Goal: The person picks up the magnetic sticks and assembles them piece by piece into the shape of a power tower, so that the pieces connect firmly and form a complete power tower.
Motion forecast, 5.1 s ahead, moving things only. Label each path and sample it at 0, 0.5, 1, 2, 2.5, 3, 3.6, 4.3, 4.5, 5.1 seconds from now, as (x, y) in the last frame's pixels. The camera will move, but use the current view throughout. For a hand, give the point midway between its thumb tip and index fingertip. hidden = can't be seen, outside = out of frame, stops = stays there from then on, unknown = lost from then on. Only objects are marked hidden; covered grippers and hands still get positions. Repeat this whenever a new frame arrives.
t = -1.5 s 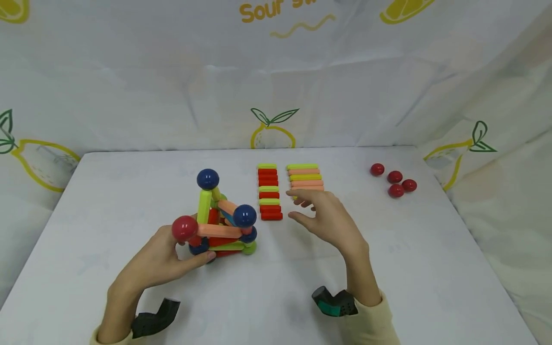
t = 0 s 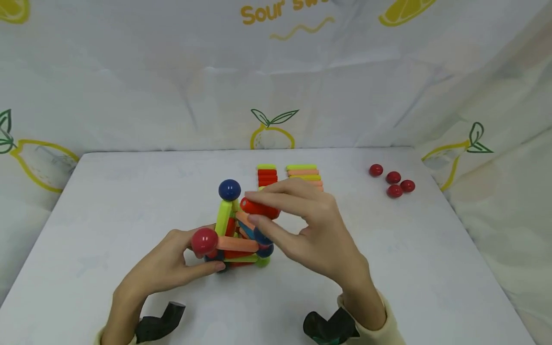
magnetic stick and ball tower: (233, 238) (226, 237) (226, 238) (217, 229) (222, 228) (225, 229) (227, 227) (229, 223) (230, 223) (225, 227)
short red magnetic stick: (260, 208) (221, 243) (226, 241) (199, 223) (204, 220) (204, 216) (206, 209) (210, 205) stops
short red magnetic stick: (269, 209) (269, 209) (269, 209) (269, 209) (269, 209) (269, 209) (273, 211) (280, 197) (283, 186) (233, 218)
left hand: (230, 258) (220, 244) (220, 243) (193, 220) (218, 238) (219, 228) (221, 227) (210, 224) (210, 229) (210, 230)
right hand: (255, 213) (218, 250) (225, 248) (228, 262) (225, 267) (284, 198) (271, 216) (281, 199) (281, 189) (241, 221)

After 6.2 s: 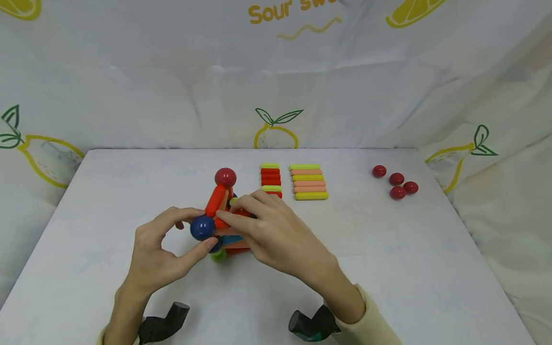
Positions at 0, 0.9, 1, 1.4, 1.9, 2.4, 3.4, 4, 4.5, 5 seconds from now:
short red magnetic stick: (216, 201) (213, 195) (214, 196) (230, 199) stops
short red magnetic stick: (227, 221) (210, 221) (209, 222) (210, 219) (210, 215) stops
short lime green magnetic stick: (273, 201) (273, 201) (273, 201) (273, 201) (273, 201) (265, 205) (247, 213) (235, 228) stops
left hand: (214, 226) (187, 212) (187, 212) (204, 225) (217, 221) (217, 220) (217, 220) (216, 220) (216, 220) (217, 228)
right hand: (233, 227) (241, 244) (239, 247) (220, 261) (275, 185) (269, 208) (250, 220) (238, 238) (235, 235) (250, 214)

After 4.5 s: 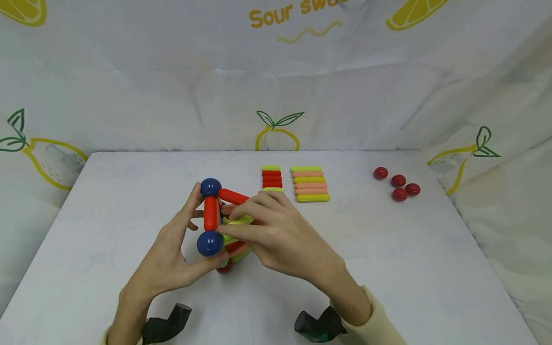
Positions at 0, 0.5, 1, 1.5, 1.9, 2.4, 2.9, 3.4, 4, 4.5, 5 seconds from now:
magnetic stick and ball tower: (224, 223) (229, 226) (232, 225) (243, 225) (250, 226) (255, 224) stops
short red magnetic stick: (234, 197) (232, 198) (226, 199) (232, 202) (235, 207) (239, 207) stops
short red magnetic stick: (210, 214) (210, 215) (218, 226) (238, 228) (248, 229) (255, 229) stops
short lime green magnetic stick: (237, 226) (235, 226) (247, 216) (259, 209) (264, 207) stops
short red magnetic stick: hidden hidden (270, 198) (276, 200) (300, 178) (289, 204) (285, 209) (289, 216) stops
short lime green magnetic stick: (273, 190) (273, 190) (273, 190) (273, 190) (273, 190) (273, 190) (273, 190) (273, 190) (273, 190) (270, 168) (268, 146)
left hand: (217, 222) (218, 230) (235, 233) (249, 229) (256, 226) (261, 229) (258, 236) stops
right hand: (236, 237) (251, 216) (274, 200) (275, 200) (305, 175) (293, 202) (289, 213) (291, 223) (281, 185) (272, 199) (274, 146)

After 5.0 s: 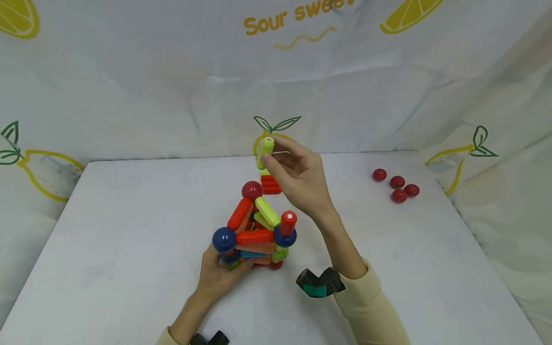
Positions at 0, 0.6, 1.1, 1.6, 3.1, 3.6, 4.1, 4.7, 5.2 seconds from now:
magnetic stick and ball tower: (254, 233) (255, 233) (255, 233) (254, 232) hidden hidden (250, 232) (251, 227) (249, 218)
short red magnetic stick: (240, 214) (240, 214) (240, 214) (240, 214) hidden hidden (238, 214) (237, 208) (236, 199)
short red magnetic stick: (255, 237) (255, 237) (255, 236) (255, 237) hidden hidden (250, 237) (253, 230) (251, 220)
short lime green magnetic stick: (267, 212) (267, 212) (267, 211) (268, 212) hidden hidden (265, 210) (265, 204) (263, 196)
short red magnetic stick: (288, 223) (288, 223) (288, 222) (288, 222) hidden hidden (287, 216) (285, 212) (281, 203)
short lime green magnetic stick: (266, 152) (251, 173) (253, 175) (253, 176) hidden hidden (250, 175) (247, 170) (248, 162)
short red magnetic stick: (272, 191) (272, 191) (272, 191) hidden (218, 231) (217, 230) (218, 230) (219, 221) (216, 209)
right hand: (271, 152) (257, 176) (271, 172) (268, 198) (218, 234) (215, 234) unknown

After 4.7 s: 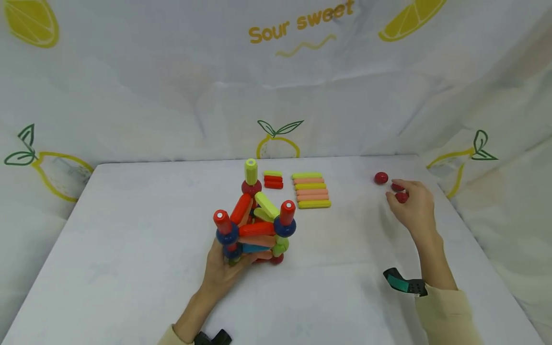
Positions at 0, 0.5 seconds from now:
short red magnetic stick: (223, 221) (220, 209)
right hand: (398, 187) (406, 199)

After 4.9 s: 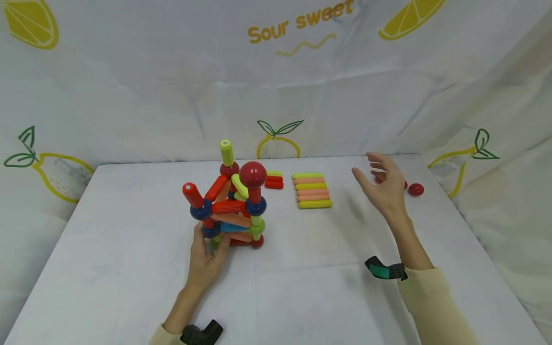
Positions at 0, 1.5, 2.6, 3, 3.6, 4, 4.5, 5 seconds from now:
red magnetic ball: (379, 178) (357, 168) (234, 124) (222, 134) stops
right hand: (368, 164) (363, 166) (244, 127) (227, 137) (228, 138) (249, 125) (334, 136) (401, 172)

